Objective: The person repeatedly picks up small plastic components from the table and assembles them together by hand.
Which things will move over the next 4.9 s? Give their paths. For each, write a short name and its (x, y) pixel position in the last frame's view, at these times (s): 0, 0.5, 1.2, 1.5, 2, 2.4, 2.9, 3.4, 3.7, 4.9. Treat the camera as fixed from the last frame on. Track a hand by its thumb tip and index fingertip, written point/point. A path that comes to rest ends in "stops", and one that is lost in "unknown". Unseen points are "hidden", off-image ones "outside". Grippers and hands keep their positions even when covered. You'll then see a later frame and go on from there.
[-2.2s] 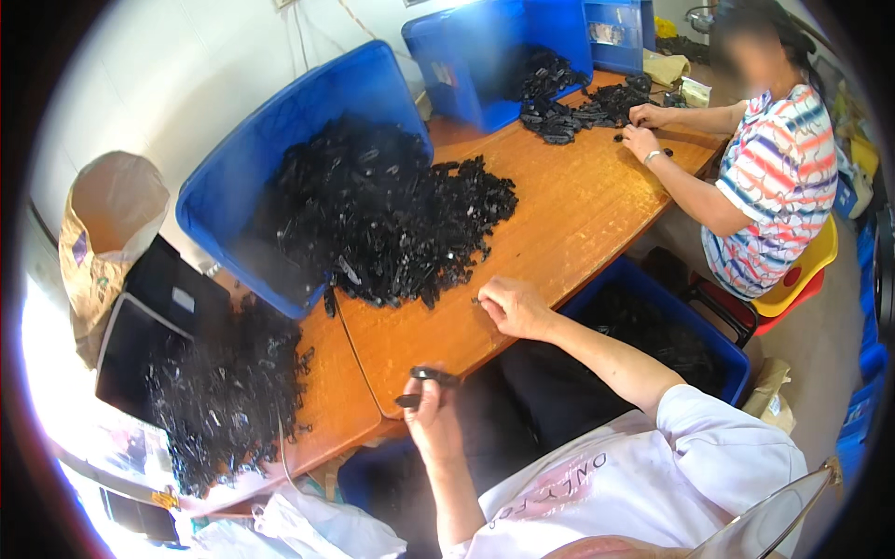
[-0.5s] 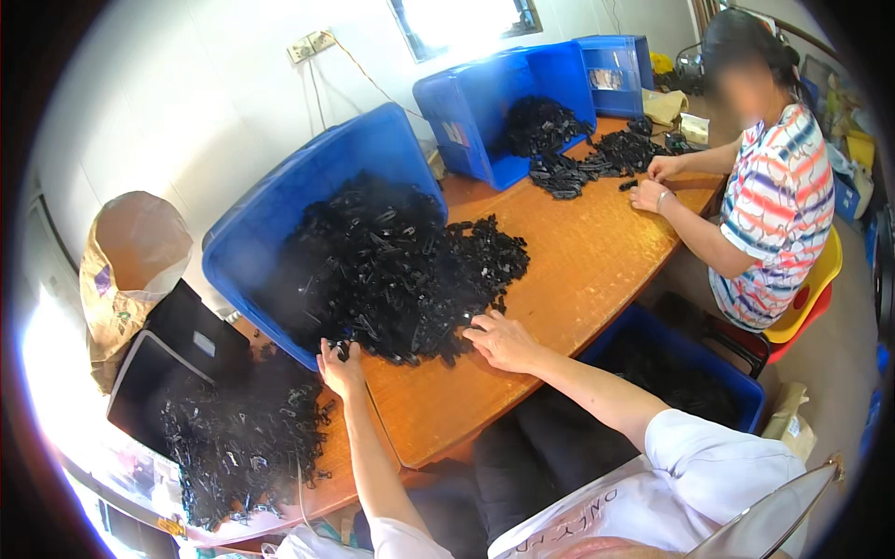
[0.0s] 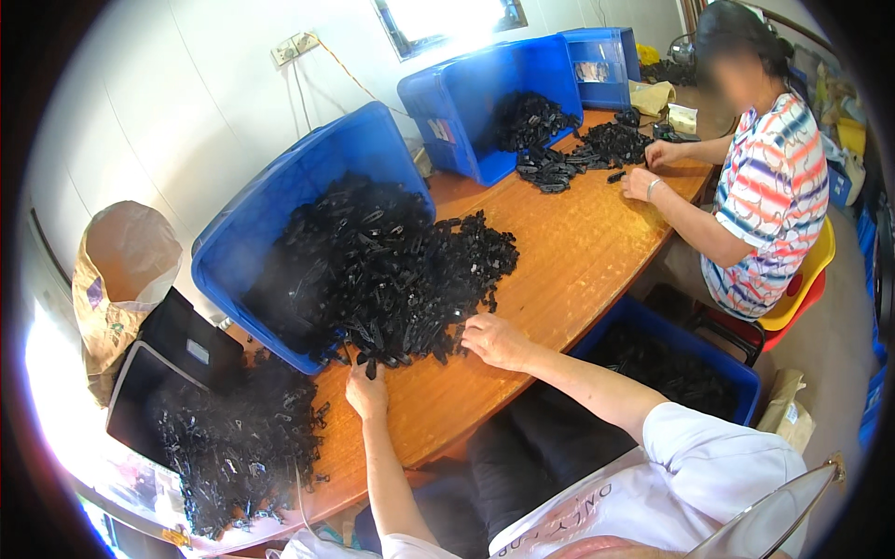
bunch of black plastic parts: (369, 369) (401, 390) (375, 399) (420, 432) (485, 432) (490, 440) (478, 445) (441, 508) hidden hidden
left hand: (381, 367)/(370, 364) (402, 392)/(393, 379) (394, 391)/(383, 394) (434, 417)/(437, 422) (504, 427)/(498, 416) (507, 433)/(502, 428) (492, 437)/(493, 430) (458, 514)/(440, 502) (382, 455)/(374, 450) (381, 347)/(369, 338)
right hand: (467, 344)/(472, 343) (485, 347)/(490, 346) (485, 350)/(490, 350) (491, 355)/(496, 354) (515, 416)/(510, 412) (526, 431)/(516, 427) (514, 452)/(503, 446) (492, 408)/(477, 396) (500, 337)/(489, 329) (500, 338)/(498, 331)

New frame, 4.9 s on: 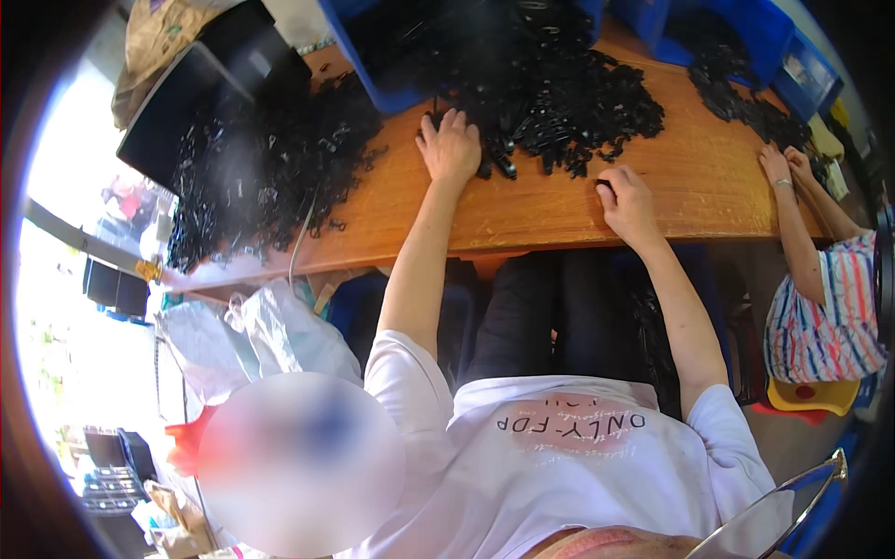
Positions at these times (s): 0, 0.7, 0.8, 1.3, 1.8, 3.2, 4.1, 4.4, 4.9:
black oblong plastic shell: (484, 165) (484, 174) (487, 186) (543, 268) (547, 269) hidden (517, 275) (519, 280) (455, 197)
black oblong plastic shell: (505, 165) (505, 165) (505, 165) (505, 165) (505, 165) (518, 176) (548, 264) (551, 266) hidden
small black plastic clip: (603, 183) (585, 194) (586, 202) (568, 261) hidden hidden hidden hidden hidden
left hand: (472, 125)/(463, 111) (489, 184)/(474, 175) (485, 199)/(476, 185) (552, 279)/(551, 256) (543, 273)/(551, 256) (507, 181)/(505, 168) (545, 273)/(544, 248) (549, 273)/(548, 251) (478, 194)/(472, 183)
right hand: (601, 189)/(604, 180) (596, 205)/(597, 201) (599, 211)/(598, 208) (583, 270)/(585, 263) (569, 281)/(571, 273) (586, 181)/(588, 181) (563, 278)/(567, 270) (569, 285)/(567, 279) (578, 223)/(564, 204)

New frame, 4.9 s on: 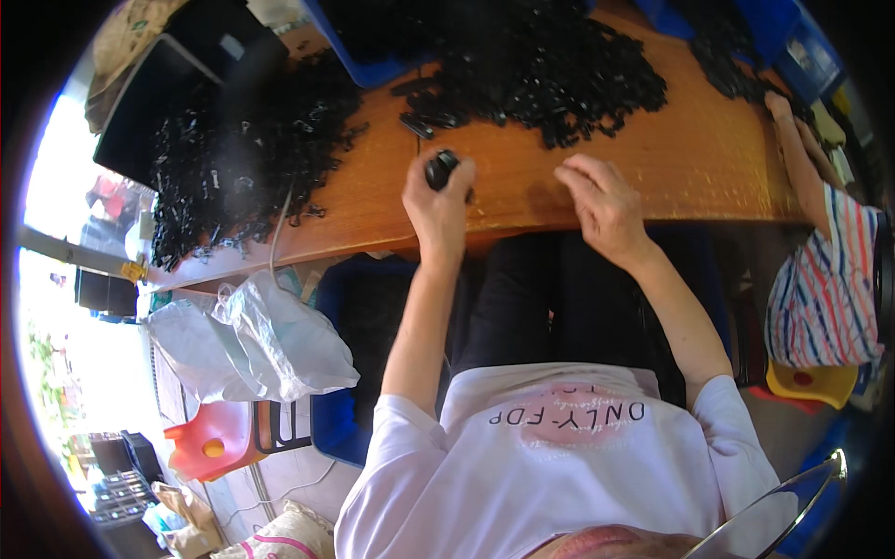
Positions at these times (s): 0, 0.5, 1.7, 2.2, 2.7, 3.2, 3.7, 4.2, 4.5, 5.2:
black oblong plastic shell: (441, 169) (418, 137) (521, 262) (528, 278) (535, 298) hidden hidden hidden hidden hidden
black oblong plastic shell: hidden (489, 143) (489, 143) (489, 143) (489, 143) (489, 143) (497, 138) (537, 229) (544, 246) (516, 237)
small black plastic clip: hidden hidden hidden hidden hidden hidden (572, 141) (597, 196) (556, 252) hidden
left hand: (466, 166)/(459, 154) (420, 154)/(418, 135) (536, 247)/(539, 228) (545, 253)/(555, 264) (559, 318)/(555, 298) (445, 338)/(438, 307) (497, 145)/(495, 122) (525, 227)/(530, 208) (533, 248)/(542, 227) (520, 240)/(522, 224)
right hand: (576, 194)/(561, 174) (578, 173)/(584, 169) (569, 254)/(572, 248) (567, 281)/(560, 278) (564, 309)/(559, 287) (564, 238)/(560, 220) (586, 159)/(578, 149) (611, 197)/(606, 192) (562, 263)/(569, 256) (538, 277)/(535, 258)

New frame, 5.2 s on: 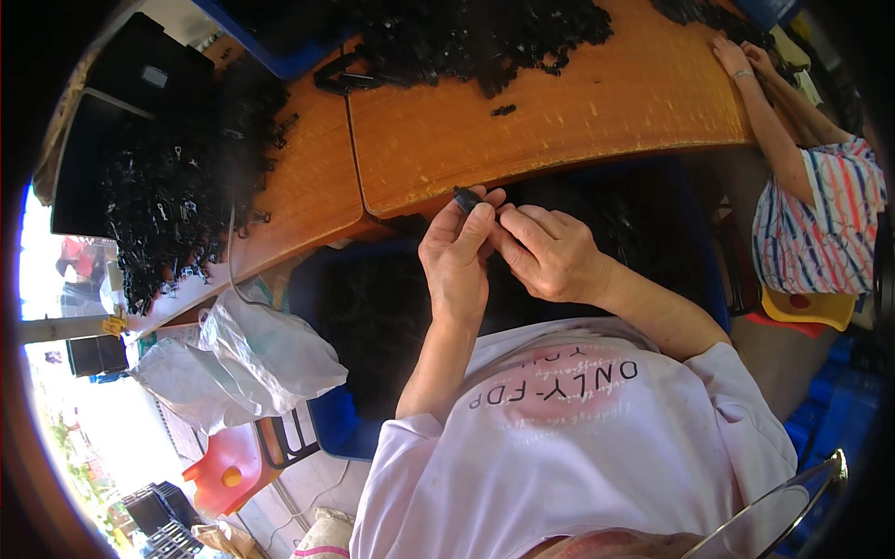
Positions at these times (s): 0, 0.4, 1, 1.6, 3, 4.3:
black oblong plastic shell: (471, 204) (335, 107) (381, 147) (476, 230) (427, 215) (420, 204)
black oblong plastic shell: hidden hidden (398, 118) (499, 201) (463, 214) hidden
left hand: (476, 206)/(476, 189) (352, 102)/(340, 90) (403, 139)/(390, 124) (494, 214)/(502, 194) (455, 199)/(464, 202) (441, 184)/(440, 165)
right hand: (503, 243)/(495, 224) (510, 117)/(505, 101) (524, 131)/(529, 118) (527, 208)/(529, 201) (535, 109)/(526, 97) (547, 116)/(552, 111)

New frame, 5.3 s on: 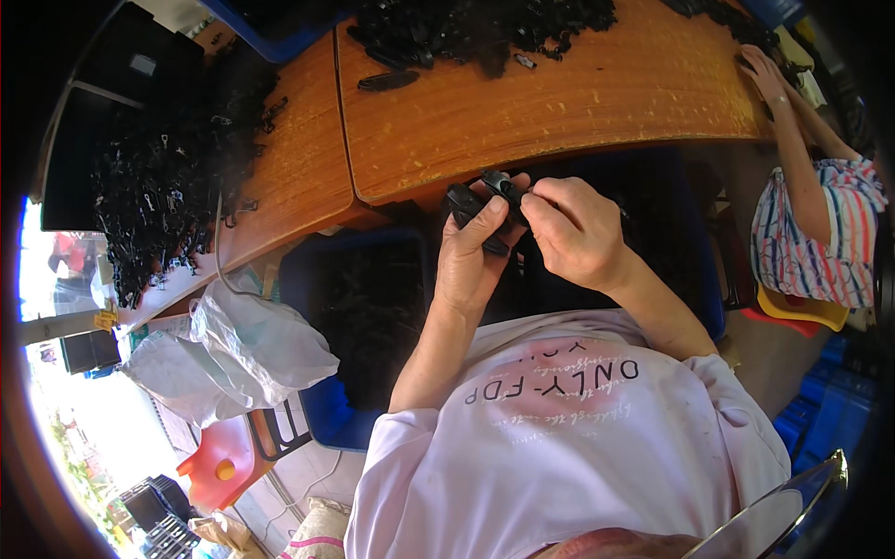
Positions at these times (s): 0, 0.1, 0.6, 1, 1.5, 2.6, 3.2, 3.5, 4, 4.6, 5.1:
black oblong plastic shell: (473, 214) (470, 210) (482, 217) (477, 220) (395, 286) hidden hidden hidden hidden hidden hidden
black oblong plastic shell: (503, 190) (501, 185) (501, 241) (532, 227) hidden hidden hidden hidden hidden hidden hidden
black oblong plastic shell: (387, 81) (387, 81) (387, 81) (387, 81) (387, 81) (479, 174) (495, 188) (467, 179) (329, 60) (392, 92) (442, 194)
small black plastic clip: hidden hidden hidden hidden hidden (529, 139) (513, 192) hidden hidden hidden hidden
left hand: (500, 200)/(489, 183) (496, 196)/(488, 182) (499, 198)/(511, 205) (513, 237)/(516, 222) (414, 292)/(400, 266) (461, 173)/(470, 151) (486, 196)/(486, 168) (477, 184)/(479, 166) (361, 42)/(348, 54) (409, 90)/(381, 93) (467, 172)/(466, 172)
right hand: (534, 211)/(530, 198) (532, 211)/(529, 199) (534, 219)/(526, 221) (529, 229)/(518, 206) (533, 110)/(526, 96) (541, 152)/(547, 139) (529, 209)/(524, 198) (501, 223)/(494, 205) (532, 74)/(521, 58) (551, 81)/(552, 78) (507, 182)/(504, 164)

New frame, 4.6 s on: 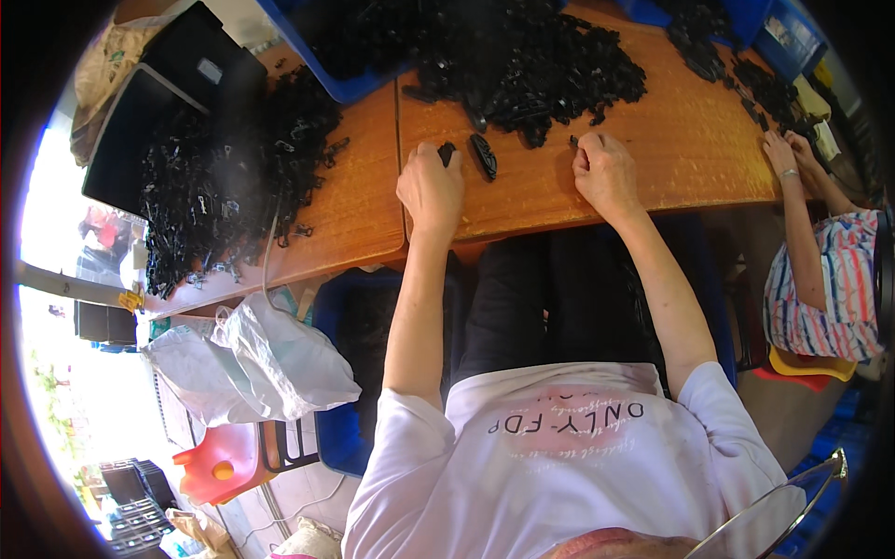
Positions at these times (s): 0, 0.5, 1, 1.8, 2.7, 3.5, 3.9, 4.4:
black oblong plastic shell: (446, 154) (485, 252) (491, 259) (432, 230) (477, 185) (503, 269) (503, 269) (509, 281)
black oblong plastic shell: hidden (520, 236) (525, 241) (466, 222) hidden hidden hidden hidden
black oblong plastic shell: (482, 157) (482, 157) (482, 157) (482, 157) (498, 178) (529, 244) (531, 246) (526, 300)
left hand: (461, 154)/(436, 152) (508, 235)/(506, 235) (515, 242)/(510, 241) (465, 206)/(460, 199) (507, 184)/(491, 175) (524, 247)/(521, 232) (524, 249)/(522, 233) (529, 261)/(538, 266)
right hand: (586, 155)/(587, 153) (541, 246)/(540, 231) (547, 265)/(546, 251) (572, 206)/(556, 185) (573, 146)/(581, 154) (560, 263)/(556, 250) (553, 261)/(555, 253) (558, 280)/(552, 281)

